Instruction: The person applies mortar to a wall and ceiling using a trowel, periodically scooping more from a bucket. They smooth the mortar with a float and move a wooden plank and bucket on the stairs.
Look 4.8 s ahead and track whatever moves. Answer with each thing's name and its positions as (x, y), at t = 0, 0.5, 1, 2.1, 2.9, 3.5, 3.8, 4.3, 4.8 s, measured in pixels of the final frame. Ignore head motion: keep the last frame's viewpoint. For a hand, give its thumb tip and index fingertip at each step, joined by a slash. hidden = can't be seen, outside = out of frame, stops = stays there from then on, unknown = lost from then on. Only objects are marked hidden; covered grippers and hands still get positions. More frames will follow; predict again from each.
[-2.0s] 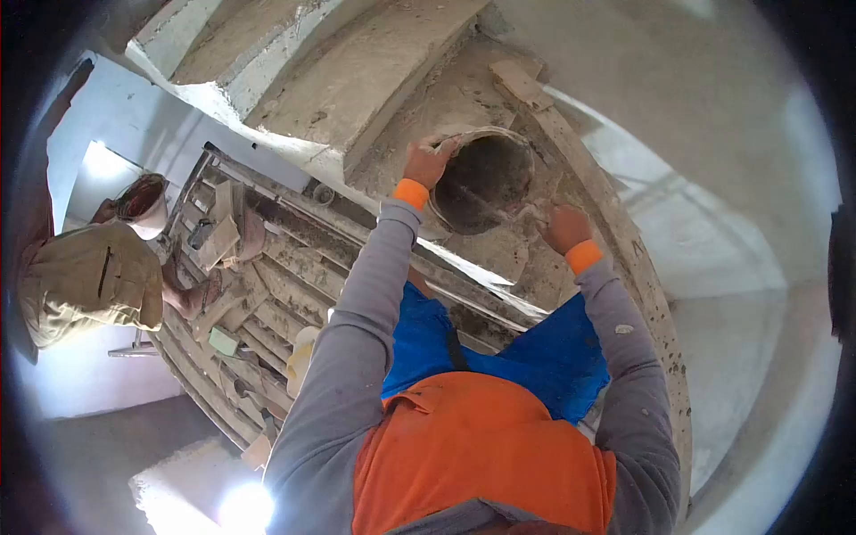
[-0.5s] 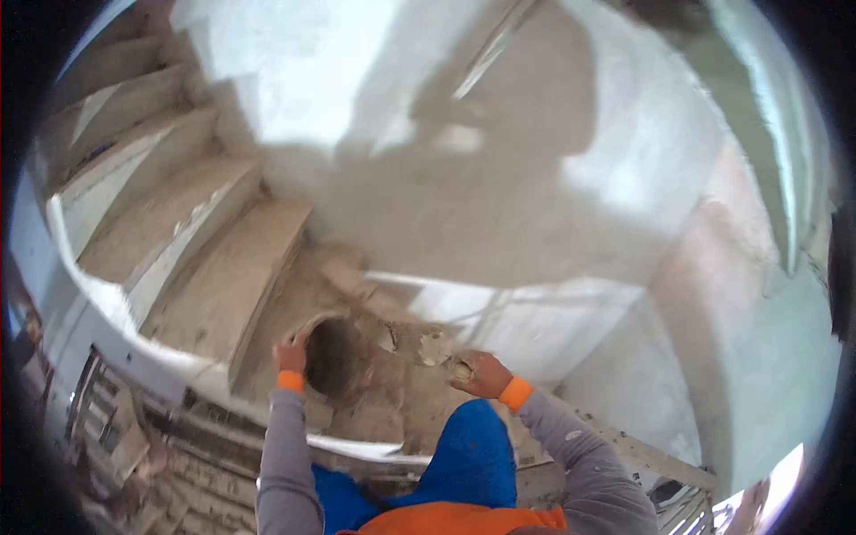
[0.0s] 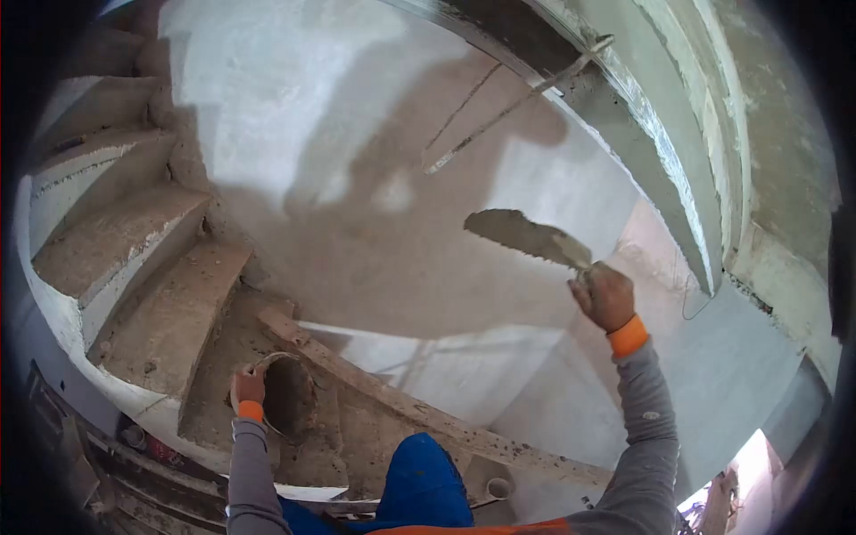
steel trowel with wooden handle: (546, 243) (561, 138) (618, 156) (604, 139) (602, 134) (632, 150) (638, 172) (645, 157) (570, 125)
right hand: (573, 284)/(588, 276) (588, 200)/(600, 187) (619, 208)/(629, 211) (600, 188)/(607, 185) (595, 170)/(607, 171) (627, 182)/(640, 187) (624, 210)/(636, 211) (639, 197)/(645, 198) (578, 161)/(583, 162)

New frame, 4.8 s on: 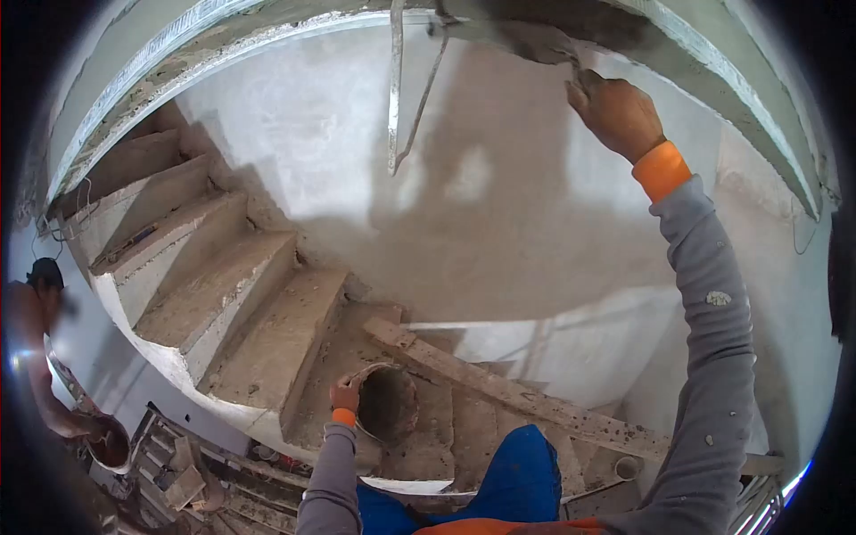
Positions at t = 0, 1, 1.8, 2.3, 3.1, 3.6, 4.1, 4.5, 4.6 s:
steel trowel with wooden handle: (548, 49) (673, 51) (399, 419) (388, 412) (390, 422) (400, 405) (377, 429) (373, 427) (381, 420)
left hand: (357, 379)/(352, 377) (355, 377)/(350, 378) (344, 380)/(345, 379) (345, 386)/(345, 384) (347, 395)/(348, 391) (354, 391)/(353, 390) (351, 397)/(351, 393) (339, 391)/(337, 394) (337, 386)/(335, 393)
right hand: (577, 87)/(590, 86) (683, 95)/(696, 98) (444, 436)/(448, 427) (419, 420)/(425, 412) (409, 441)/(414, 432) (421, 405)/(424, 402) (406, 429)/(406, 426) (393, 449)/(392, 439) (398, 448)/(401, 434)

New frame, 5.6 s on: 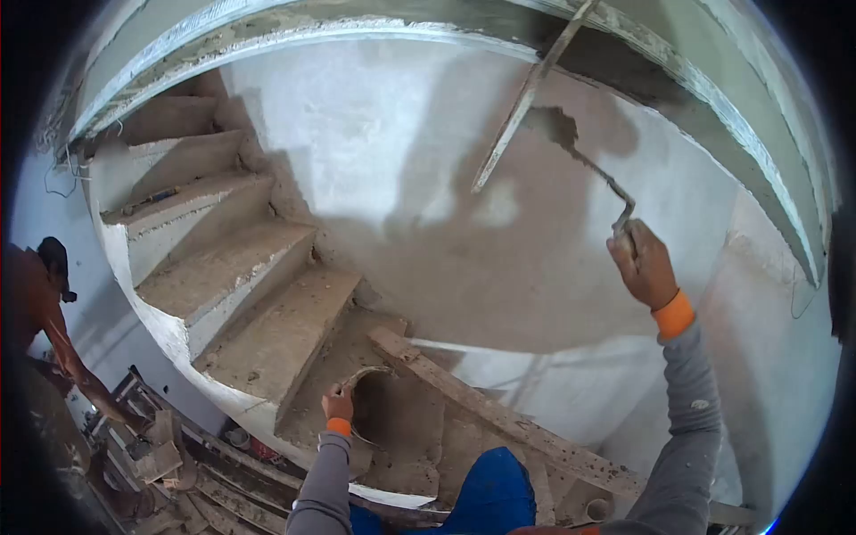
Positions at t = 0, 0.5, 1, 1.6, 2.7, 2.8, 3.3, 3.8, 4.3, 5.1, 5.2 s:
steel trowel with wooden handle: (597, 170) (592, 79) (575, 122) (660, 110) (600, 75) (599, 94) (712, 132) (467, 431) (415, 420) (375, 422) (389, 419)
left hand: (349, 386)/(344, 386) (360, 387)/(354, 385) (346, 389)/(342, 393) (331, 389)/(328, 393) (349, 387)/(341, 389) (353, 388)/(346, 389) (345, 388)/(339, 390) (346, 389)/(341, 387) (349, 389)/(347, 387) (335, 400)/(333, 396) (332, 396)/(332, 395)
right hand: (614, 241)/(622, 233) (613, 139)/(621, 137) (598, 180)/(608, 167) (656, 142)/(667, 146) (620, 131)/(630, 129) (619, 144)/(629, 142) (700, 182)/(708, 180) (471, 451)/(476, 439) (434, 443)/(426, 433) (393, 460)/(393, 441) (406, 460)/(408, 442)

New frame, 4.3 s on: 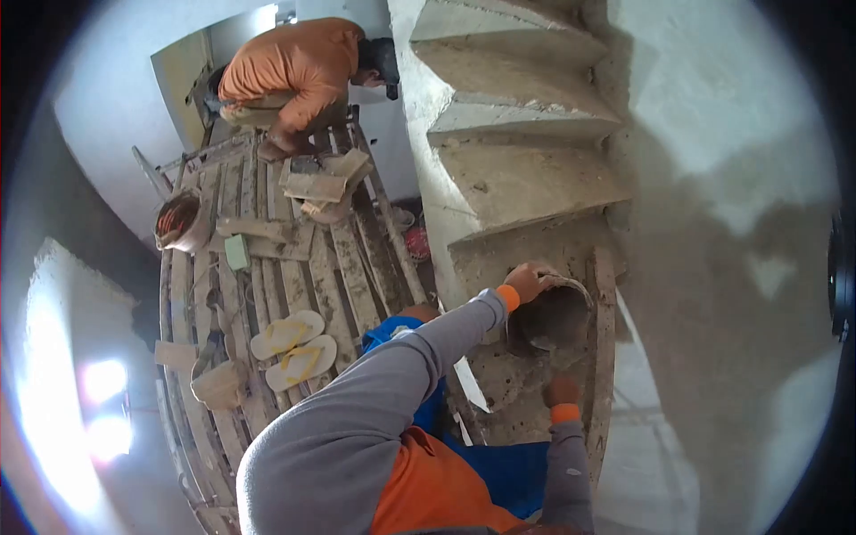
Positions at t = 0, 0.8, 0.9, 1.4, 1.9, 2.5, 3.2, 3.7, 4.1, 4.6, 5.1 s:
mortar bucket: (550, 317) (541, 305) (541, 307) (551, 312) (554, 309) (550, 311) (546, 307) (547, 295) (465, 255) (363, 237) (357, 270)
steel trowel with wooden handle: (562, 353) (538, 322) (549, 332) (658, 404) hidden hidden hidden (579, 389) (550, 354) (526, 303) (525, 301)
left hand: (554, 278)/(552, 273) (530, 273)/(532, 268) (534, 268)/(533, 267) (542, 285)/(554, 275) (560, 278)/(553, 273) (551, 284)/(555, 275) (551, 278)/(547, 270) (534, 258)/(529, 263) (406, 210)/(412, 199) (303, 233)/(314, 229) (312, 270)/(319, 268)
right hand: (549, 385)/(555, 371) (514, 364)/(532, 351) (521, 375)/(539, 364) (627, 433)/(644, 430) unknown

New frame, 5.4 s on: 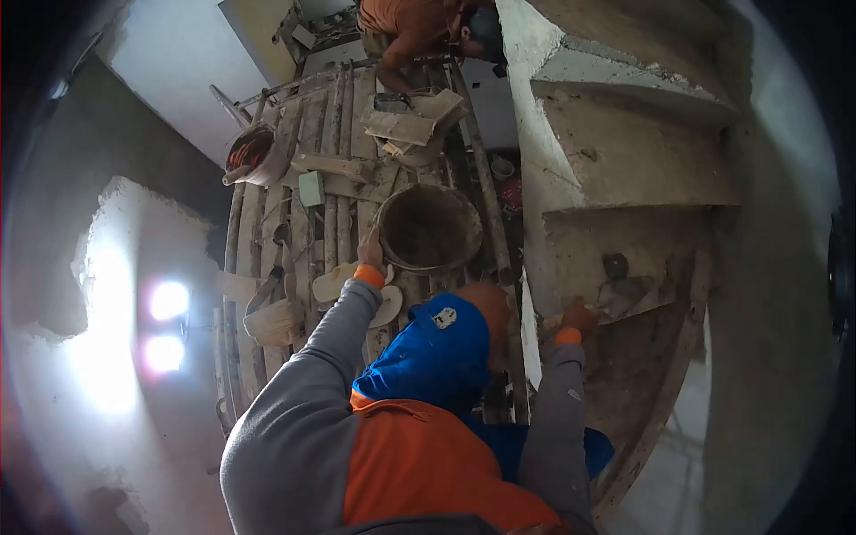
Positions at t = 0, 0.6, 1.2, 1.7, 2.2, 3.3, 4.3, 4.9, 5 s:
mortar bucket: (429, 229) (427, 224) (421, 225) (421, 231) (448, 194) (454, 162) (478, 164) (343, 95) (343, 95)
left hand: (373, 228)/(381, 225) (384, 210)/(398, 204) (367, 237)/(362, 244) (362, 253)/(374, 256) (389, 214)/(397, 214) (481, 165)/(483, 172) (437, 169)/(441, 178) (368, 231)/(364, 234) (387, 273)/(383, 272)

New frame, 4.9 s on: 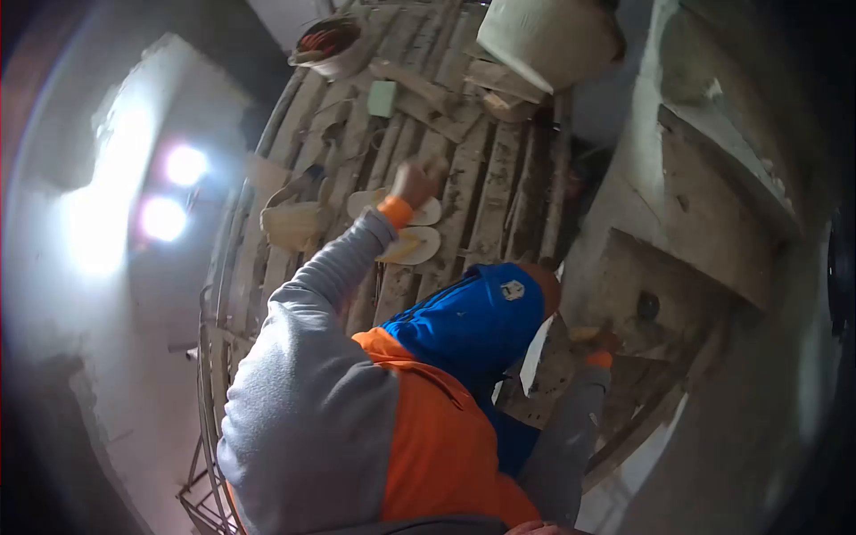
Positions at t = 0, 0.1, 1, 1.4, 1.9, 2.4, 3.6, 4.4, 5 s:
steel trowel with wooden handle: (634, 337) (633, 338) (635, 335) (634, 335) (635, 336) (635, 337) (632, 335) (637, 337) (672, 363)
wooden plastering floats: (504, 83) (504, 83) (504, 83) (504, 83) (504, 83) (504, 83) (534, 84) (577, 148) (643, 290)
left hand: (443, 168)/(436, 169) (447, 220)/(441, 216) (365, 317)/(361, 301) (394, 284)/(391, 268) (457, 265)/(460, 245) (540, 187)/(537, 151) (514, 103)/(504, 70) (533, 128)/(582, 135) (621, 274)/(640, 268)
right hand: (603, 314)/(603, 332) (607, 316)/(605, 333) (609, 315)/(613, 333) (604, 315)/(609, 333) (603, 315)/(608, 327) (602, 314)/(610, 331) (595, 323)/(608, 334) (607, 321)/(609, 339) (660, 312)/(654, 283)

